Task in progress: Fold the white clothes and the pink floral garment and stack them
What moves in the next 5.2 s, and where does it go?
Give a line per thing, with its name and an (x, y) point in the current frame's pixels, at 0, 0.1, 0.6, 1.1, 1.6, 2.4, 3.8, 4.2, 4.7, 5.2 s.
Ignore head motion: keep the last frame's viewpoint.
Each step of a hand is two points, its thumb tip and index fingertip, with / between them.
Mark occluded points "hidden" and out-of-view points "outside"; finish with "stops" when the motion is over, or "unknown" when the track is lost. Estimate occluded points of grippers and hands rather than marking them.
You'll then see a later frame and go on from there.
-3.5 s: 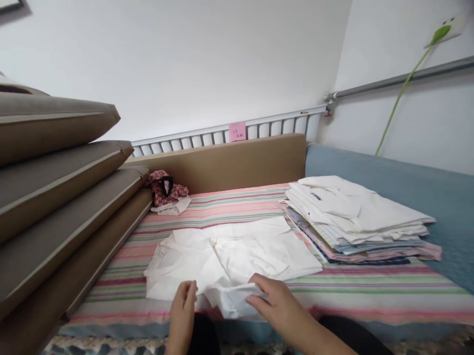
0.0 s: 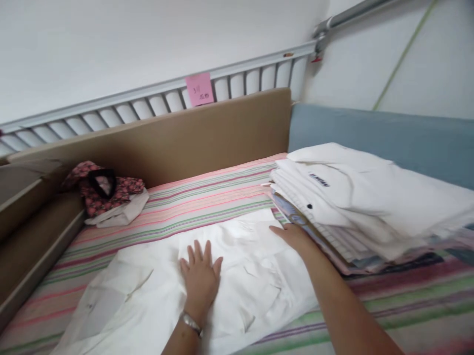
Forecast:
white shirt: (204, 291) (201, 295) (191, 294) (192, 296) (176, 307) (138, 325) (161, 316) (156, 310) (161, 311) (174, 307)
left hand: (217, 259)/(208, 242) (217, 259)/(208, 242) (218, 249)/(209, 234) (241, 255)/(234, 237) (213, 276)/(205, 255) (156, 296)/(170, 284) (62, 349)/(62, 335) (64, 352)/outside outside/(235, 313) (235, 325)/(234, 298)
right hand: (272, 227)/(280, 235) (269, 227)/(274, 230) (268, 225)/(267, 225) (265, 221)/(264, 218) unknown

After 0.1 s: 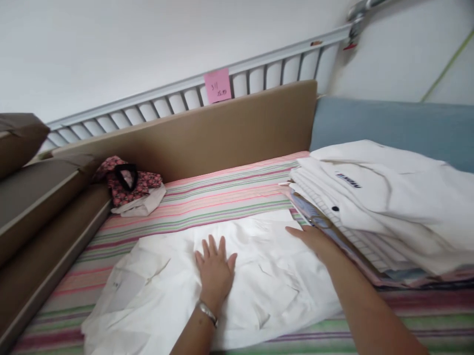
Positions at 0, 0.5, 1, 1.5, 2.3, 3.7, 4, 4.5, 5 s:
white shirt: (215, 286) (206, 284) (207, 286) (192, 294) (158, 305) (178, 300) (174, 295) (178, 296) (190, 294)
left hand: (231, 255)/(222, 237) (233, 245)/(224, 229) (256, 252)/(249, 234) (227, 270)/(220, 249) (174, 281)/(187, 273) (97, 316)/(96, 304) (98, 319)/(96, 327) outside/(249, 308) (249, 319)/(248, 293)
right hand: (286, 227)/(291, 231) (286, 225)/(284, 225) (283, 221)/(281, 218) unknown

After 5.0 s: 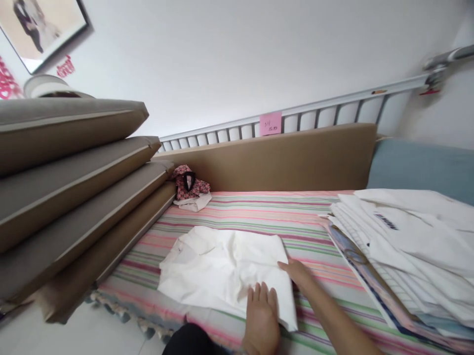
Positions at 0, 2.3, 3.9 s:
white shirt: (226, 271) (218, 281) (259, 278)
left hand: (271, 304)/(273, 289) (182, 286)/(177, 290) (215, 262)/(214, 261)
right hand: (276, 263)/(276, 265) (214, 240)/(217, 231) (312, 289)/(314, 293)

